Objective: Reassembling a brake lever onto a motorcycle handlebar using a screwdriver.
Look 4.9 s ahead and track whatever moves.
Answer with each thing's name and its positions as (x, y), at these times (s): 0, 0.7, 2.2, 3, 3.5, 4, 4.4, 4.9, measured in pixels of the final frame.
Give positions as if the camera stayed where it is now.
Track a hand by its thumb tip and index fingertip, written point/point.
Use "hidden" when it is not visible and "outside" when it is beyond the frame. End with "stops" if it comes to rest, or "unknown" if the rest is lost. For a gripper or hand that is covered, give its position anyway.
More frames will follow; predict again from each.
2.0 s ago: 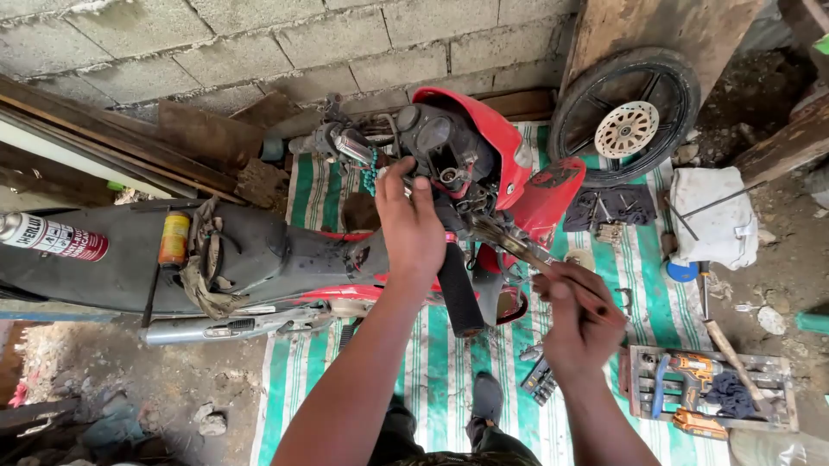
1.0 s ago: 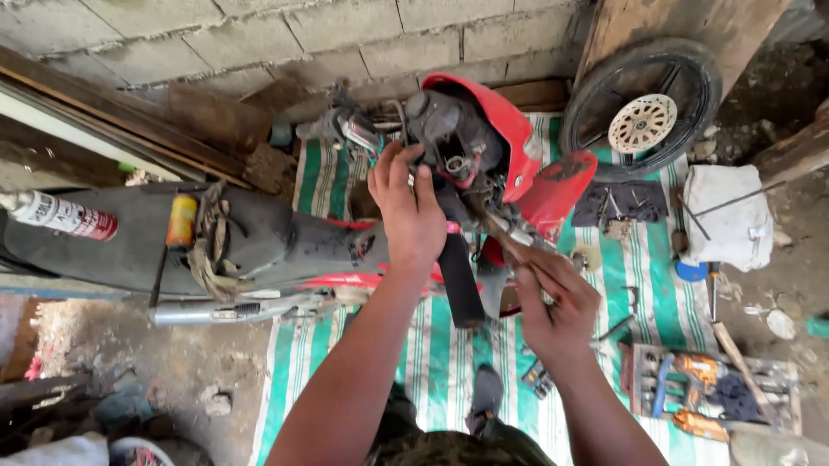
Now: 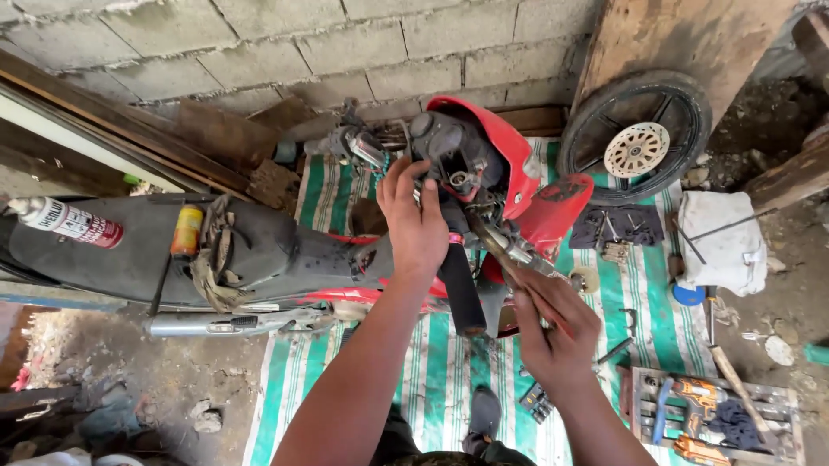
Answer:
small brush with red-orange handle: (522, 280) (518, 273) (519, 271) (532, 264) (531, 257) (541, 242) (535, 247) (529, 201)
right hand: (520, 291)/(514, 279) (512, 280)/(510, 264) (511, 274)/(507, 271) (535, 269)/(527, 256) (537, 269)/(534, 256) (552, 250)/(543, 245) (534, 255)/(527, 246) (526, 207)/(521, 199)

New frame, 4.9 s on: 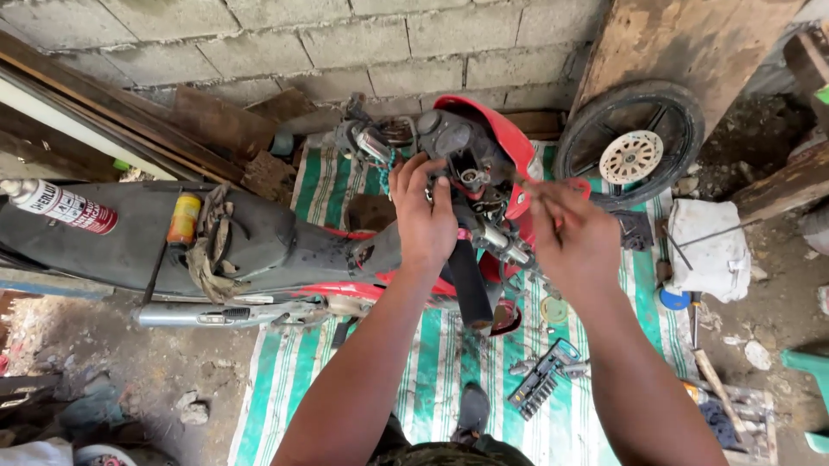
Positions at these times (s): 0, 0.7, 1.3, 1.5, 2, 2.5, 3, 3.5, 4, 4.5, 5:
small brush with red-orange handle: (538, 197) (520, 256) (519, 261) (521, 265) (510, 254) (520, 256) (523, 255) (542, 257) (534, 255) (554, 336) (500, 378)
motorcycle handlebar assembly with black grip: (451, 198) (449, 196) (449, 204) (450, 206) (442, 206) (442, 206) (442, 206) (442, 206) (442, 206) (443, 213) (448, 199)
left hand: (435, 179)/(443, 163) (434, 176)/(442, 161) (416, 188)/(408, 166) (406, 192)/(406, 175) (388, 320)/(385, 339) (380, 322)/(372, 329) (401, 322)/(400, 328) (423, 348)/(419, 352) (429, 352)/(427, 358) (428, 253)/(492, 268) (390, 353)/(385, 360)
right hand: (534, 203)/(530, 195) (527, 273)/(523, 268) (515, 265)/(512, 264) (513, 265)/(504, 251) (513, 262)/(508, 260) (530, 271)/(528, 260) (535, 273)/(528, 272) (540, 269)/(533, 253) (540, 267)/(530, 252) (566, 346)/(565, 340) (494, 382)/(495, 370)

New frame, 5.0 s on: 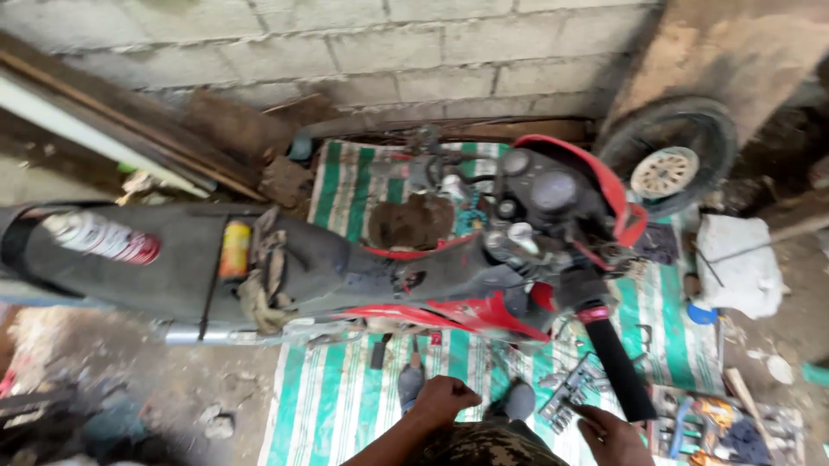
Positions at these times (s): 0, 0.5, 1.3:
small brush with red-orange handle: (586, 418) (376, 341) (225, 257)
left hand: (482, 398)/(473, 402) (370, 345)/(383, 353) (220, 264)/(221, 257)
right hand: (580, 422)/(578, 408) (382, 397)/(366, 376) (478, 443)/(482, 425)

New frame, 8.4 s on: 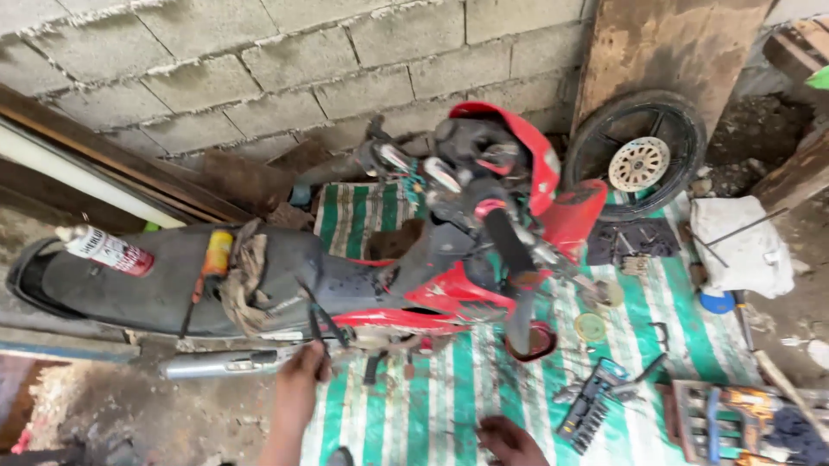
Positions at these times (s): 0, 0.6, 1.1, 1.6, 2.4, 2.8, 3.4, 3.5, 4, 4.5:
black-handled screwdriver: (316, 330) (600, 403) (564, 265) (558, 250) (543, 236) stops
motorcycle handlebar assembly with black grip: (466, 185) (466, 185) (471, 197) (474, 199) (474, 202) (475, 200) stops
left hand: (316, 345)/(320, 375) (525, 397)/(528, 414) (500, 226)/(462, 224) (507, 234)/(463, 220) (499, 239)/(458, 220) (473, 195)/(446, 181) (490, 186)/(458, 163) stops
right hand: (481, 431)/(481, 427) (590, 433)/(584, 391) (555, 272)/(556, 260) (562, 265)/(552, 255) (541, 244)/(535, 246) (541, 247)/(528, 251) (540, 246)/(522, 252) (540, 245)/(521, 250) (533, 247)/(520, 253) (530, 248)/(531, 253)

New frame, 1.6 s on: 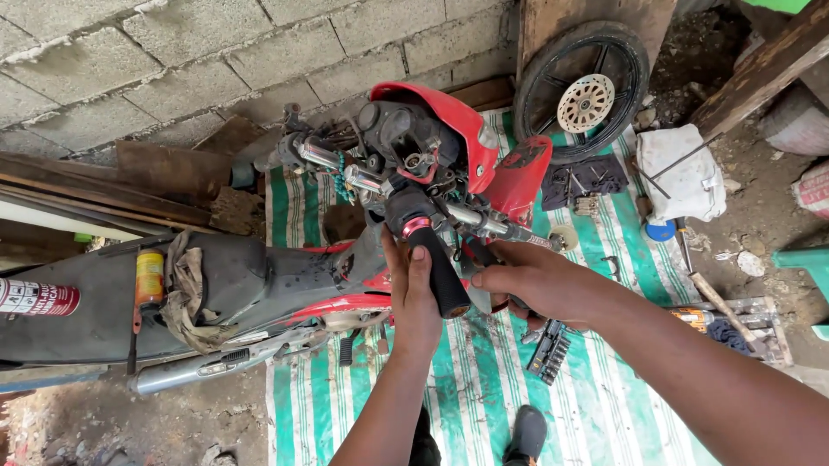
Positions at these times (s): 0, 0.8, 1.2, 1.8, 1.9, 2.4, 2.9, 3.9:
black-handled screwdriver: (481, 255) (464, 241) (468, 247) (467, 247) (466, 248) (463, 247) (466, 244) (473, 253)
left hand: (424, 250)/(385, 228) (421, 250)/(381, 226) (385, 208)/(359, 188) (404, 195)/(368, 168) (403, 195)/(369, 169) (403, 195)/(372, 170) (403, 198)/(373, 172) (401, 195)/(367, 167)
right hand: (482, 278)/(479, 255) (460, 257)/(461, 247) (461, 258)/(455, 254) (461, 257)/(448, 256) (460, 256)/(447, 254) (454, 259)/(446, 258) (450, 259)/(458, 255) (463, 270)/(482, 263)

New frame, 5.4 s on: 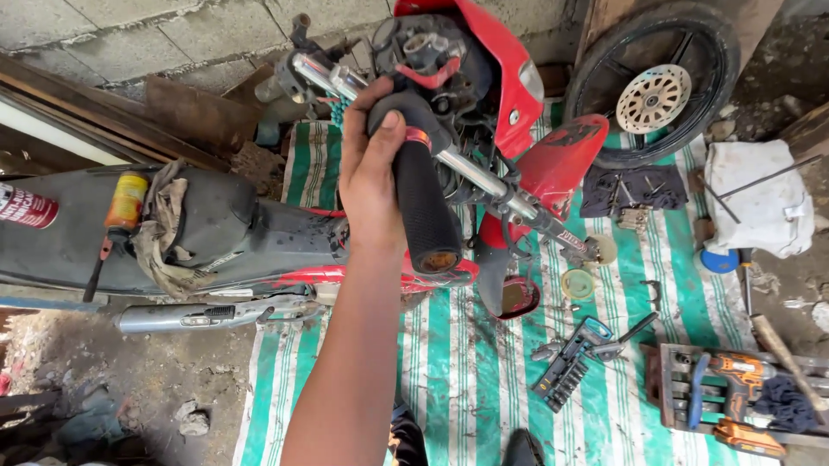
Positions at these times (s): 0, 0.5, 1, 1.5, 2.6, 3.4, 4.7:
black-handled screwdriver: hidden hidden (529, 380) (539, 278) (546, 312) (543, 315) (532, 304)
motorcycle handlebar assembly with black grip: (395, 110) (398, 120) (406, 122) (407, 121) (412, 127) (416, 129) (414, 122)
left hand: (390, 121)/(389, 89) (382, 132)/(383, 99) (392, 137)/(391, 106) (389, 136)/(397, 107) (383, 143)/(404, 104) (372, 153)/(398, 105) (376, 154)/(402, 108)

